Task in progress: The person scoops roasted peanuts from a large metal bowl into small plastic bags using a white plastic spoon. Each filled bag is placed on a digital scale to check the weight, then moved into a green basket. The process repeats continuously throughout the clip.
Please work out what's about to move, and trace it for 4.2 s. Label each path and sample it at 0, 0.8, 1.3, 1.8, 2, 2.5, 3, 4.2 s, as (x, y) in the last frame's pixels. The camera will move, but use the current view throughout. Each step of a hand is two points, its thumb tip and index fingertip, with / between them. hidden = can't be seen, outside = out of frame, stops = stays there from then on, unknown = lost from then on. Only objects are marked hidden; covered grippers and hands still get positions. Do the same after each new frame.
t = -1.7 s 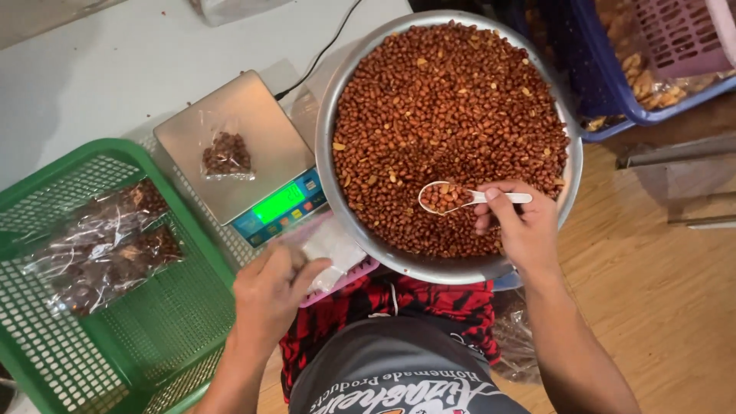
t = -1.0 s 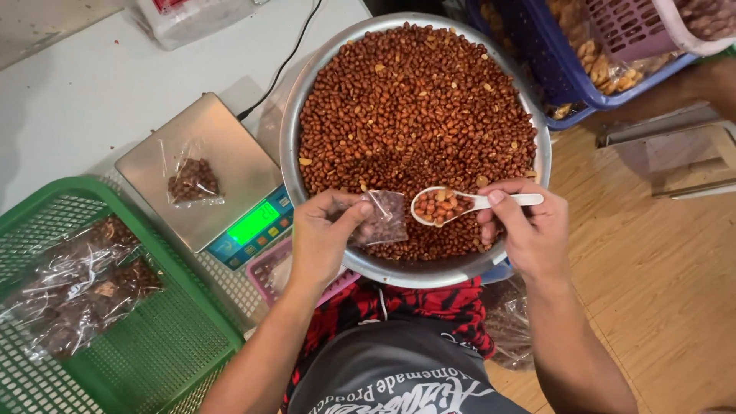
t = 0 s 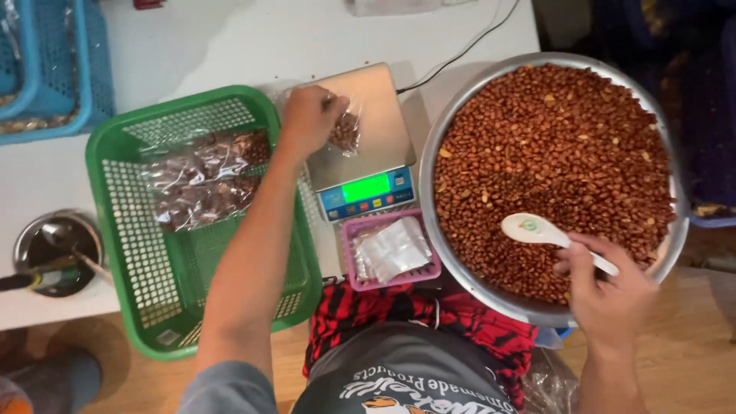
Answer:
white plastic spoon: (554, 238) (547, 280) (549, 276) (548, 269) (544, 265) (534, 257) (606, 285) (590, 291)
small clear plastic peanut bag: (344, 133) (505, 239) (508, 243) (510, 255) (504, 256) (200, 190) (175, 209) (175, 209)
small clear plastic peanut bag: (331, 108) (333, 133) stops
left hand: (345, 97)/(338, 111) (525, 255)/(531, 214) (517, 247)/(527, 227) (520, 223)/(524, 228) (508, 220)/(514, 219) (219, 183)/(211, 175) (308, 202)/(293, 190) (403, 255)/(383, 246)
right hand: (581, 239)/(577, 233) (530, 270)/(520, 255) (531, 260)/(518, 242) (528, 257)/(520, 235) (528, 259)/(530, 225) (552, 260)/(553, 242) (632, 294)/(631, 284) (612, 302)/(612, 292)

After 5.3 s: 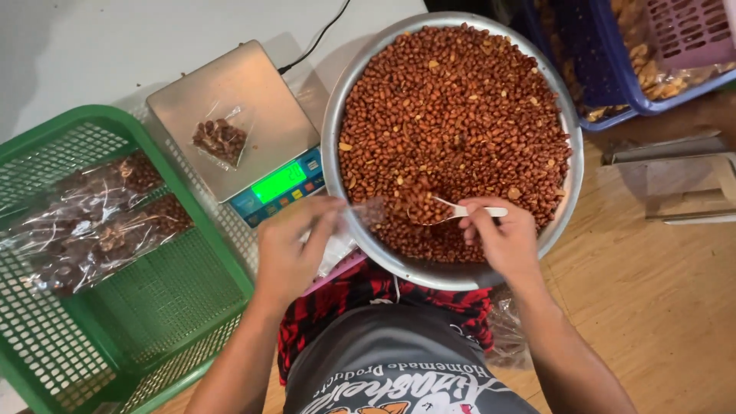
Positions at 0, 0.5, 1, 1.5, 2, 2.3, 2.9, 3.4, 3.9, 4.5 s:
white plastic spoon: (451, 210) (486, 195) (486, 178) (453, 201) (452, 243) (459, 244) (450, 241) (431, 213) (444, 206) (435, 200)
small clear plastic peanut bag: (222, 138) (222, 138) (222, 138) (222, 138) (395, 207) (404, 219) (407, 228) (354, 196) (172, 91) (213, 138)
small clear plastic peanut bag: (359, 216) (413, 199) (357, 179) (189, 85) (215, 135) (215, 135) (215, 135) (215, 135) (215, 135) (329, 190)
left hand: (338, 211)/(346, 206) (408, 189)/(401, 183) (344, 178)/(359, 174) (218, 104)/(202, 85) (421, 226)/(405, 171) (419, 220)/(423, 196) (406, 213)/(415, 221) (337, 172)/(348, 189) (196, 98)/(178, 78) (346, 210)/(286, 135)
right hand: (471, 211)/(459, 206) (512, 187)/(496, 183) (514, 195)/(505, 190) (474, 202)/(470, 190) (434, 232)/(417, 216) (441, 231)/(422, 218) (434, 231)/(415, 214) (437, 220)/(426, 191) (456, 207)/(452, 199) (453, 195)/(445, 197)

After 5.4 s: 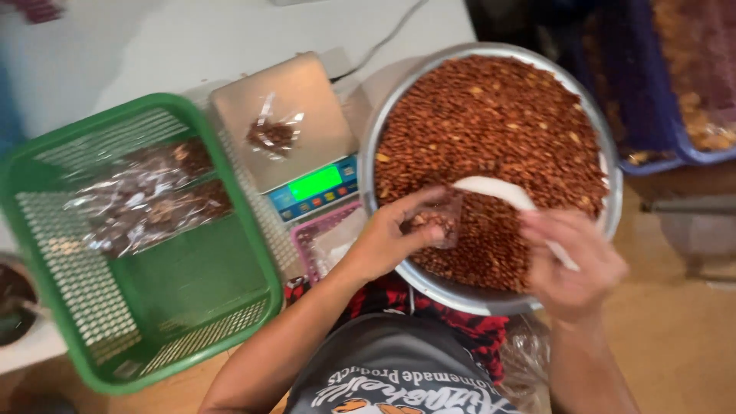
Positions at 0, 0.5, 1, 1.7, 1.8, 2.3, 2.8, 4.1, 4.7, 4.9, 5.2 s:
white plastic spoon: (517, 205) (506, 222) (496, 208) (498, 211) (498, 212) (488, 219) (467, 223) (552, 207) (488, 229) (450, 233) (480, 267)
small clear plastic peanut bag: (274, 133) (271, 142) (83, 257) (136, 267) stops
small clear plastic peanut bag: (435, 221) (273, 101) (275, 137) (275, 137) (275, 137) (275, 137) (275, 137) (275, 137) (275, 137) (336, 168) (426, 226)
small clear plastic peanut bag: hidden hidden hidden hidden hidden (361, 234) (337, 227) (404, 183) (257, 88) (274, 125) (274, 125)
left hand: (437, 231)/(437, 183) (282, 101)/(275, 104) (71, 259)/(86, 247) (137, 277)/(130, 260) (132, 272)/(130, 257) (349, 246)/(344, 244) (355, 236)/(334, 235) (387, 179)/(398, 173) (278, 106)/(265, 81) (349, 158)/(313, 125) (447, 244)/(436, 187)
right hand: (520, 235)/(513, 229) (527, 234)/(523, 226) (518, 211)/(516, 208) (512, 212)/(517, 209) (513, 213)/(517, 211) (507, 217)/(505, 212) (484, 225)/(476, 222) (568, 234)/(570, 228) (508, 231)/(506, 222) (465, 235)/(459, 221) (461, 257)/(450, 240)

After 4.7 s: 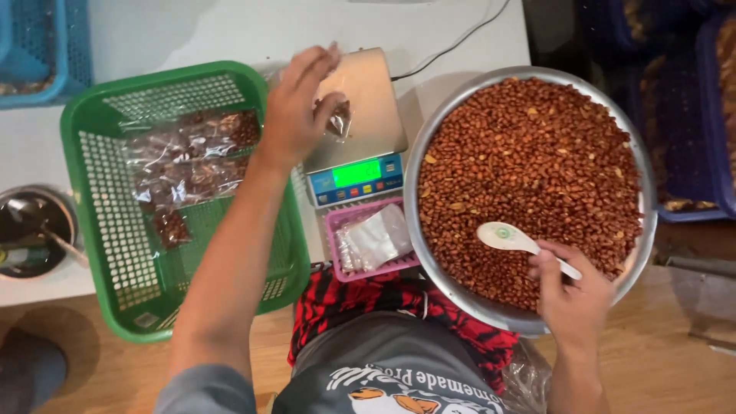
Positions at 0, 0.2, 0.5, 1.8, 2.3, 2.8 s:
white plastic spoon: (526, 245) (494, 241) (522, 279) (495, 254) (508, 252) (528, 254)
small clear plastic peanut bag: (336, 118) (387, 161) (465, 232) (166, 209) (178, 212) (197, 219)
small clear plastic peanut bag: (321, 72) (329, 111) stops
left hand: (346, 92)/(341, 65) (410, 152)/(386, 114) (491, 251)/(488, 194) (184, 212)/(194, 191) (197, 223)/(160, 204) (383, 243)/(372, 241)
right hand: (547, 250)/(545, 241) (508, 245)/(504, 232) (503, 266)/(495, 247) (511, 258)/(514, 234) (523, 254)/(526, 236) (540, 253)/(538, 250)

